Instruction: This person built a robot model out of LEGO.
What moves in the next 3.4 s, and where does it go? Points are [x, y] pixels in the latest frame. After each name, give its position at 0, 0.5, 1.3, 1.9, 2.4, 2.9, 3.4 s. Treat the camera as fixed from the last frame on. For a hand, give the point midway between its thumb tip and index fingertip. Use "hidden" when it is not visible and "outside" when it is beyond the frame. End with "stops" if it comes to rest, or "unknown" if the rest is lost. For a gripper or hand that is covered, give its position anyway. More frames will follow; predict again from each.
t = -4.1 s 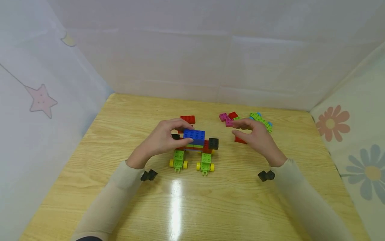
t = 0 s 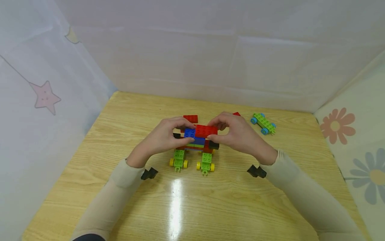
multicolored wheeled LEGO robot model: [194, 147] [194, 147] [194, 147] [194, 147] [195, 147] [204, 146] [217, 147]
red 2x4 LEGO brick: [206, 131] [206, 132] [206, 132] [206, 132] [206, 132] [217, 131] [231, 133]
left hand: [189, 136] [192, 133] [192, 133] [192, 134] [191, 133] [181, 123] [183, 124]
right hand: [204, 133] [203, 135] [198, 133] [199, 134] [199, 134] [210, 134] [223, 134]

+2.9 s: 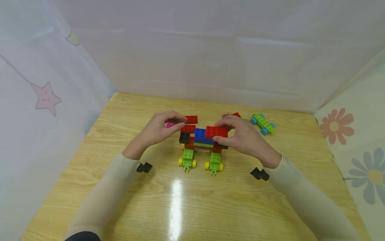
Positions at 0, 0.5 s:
multicolored wheeled LEGO robot model: [204, 147] [216, 148]
red 2x4 LEGO brick: [217, 132] [230, 133]
right hand: [209, 134] [222, 134]

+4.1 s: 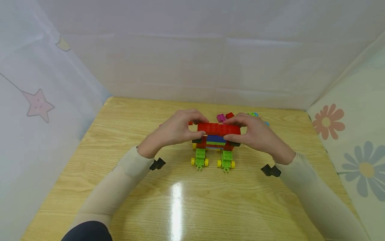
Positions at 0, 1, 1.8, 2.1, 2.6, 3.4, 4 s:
left hand: [202, 130] [203, 130] [202, 131] [202, 131] [193, 127] [175, 116] [176, 121]
right hand: [220, 131] [210, 130] stops

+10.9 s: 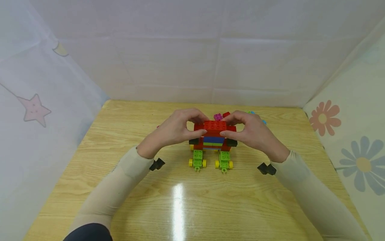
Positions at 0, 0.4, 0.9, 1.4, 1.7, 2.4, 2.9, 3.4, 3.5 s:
multicolored wheeled LEGO robot model: [212, 145] [213, 145] [213, 146] [212, 145] [213, 146] [204, 146] [189, 147] [184, 147] hidden
red 2x4 LEGO brick: [226, 131] [226, 131] [227, 131] [226, 131] [226, 131] [217, 132] [200, 132] [194, 132] hidden
red 2x4 LEGO brick: [204, 131] [204, 130] [204, 130] [204, 131] [204, 131] [194, 131] [178, 132] [172, 132] hidden
red 2x4 LEGO brick: [215, 126] [215, 126] [216, 126] [215, 127] [216, 126] [206, 127] [188, 128] [181, 127] hidden
left hand: [202, 129] [203, 128] [204, 128] [203, 129] [203, 129] [196, 129] [183, 130] [177, 130] unknown
right hand: [217, 128] [216, 128] [218, 129] [217, 130] [217, 130] [208, 130] [190, 131] [189, 129] unknown

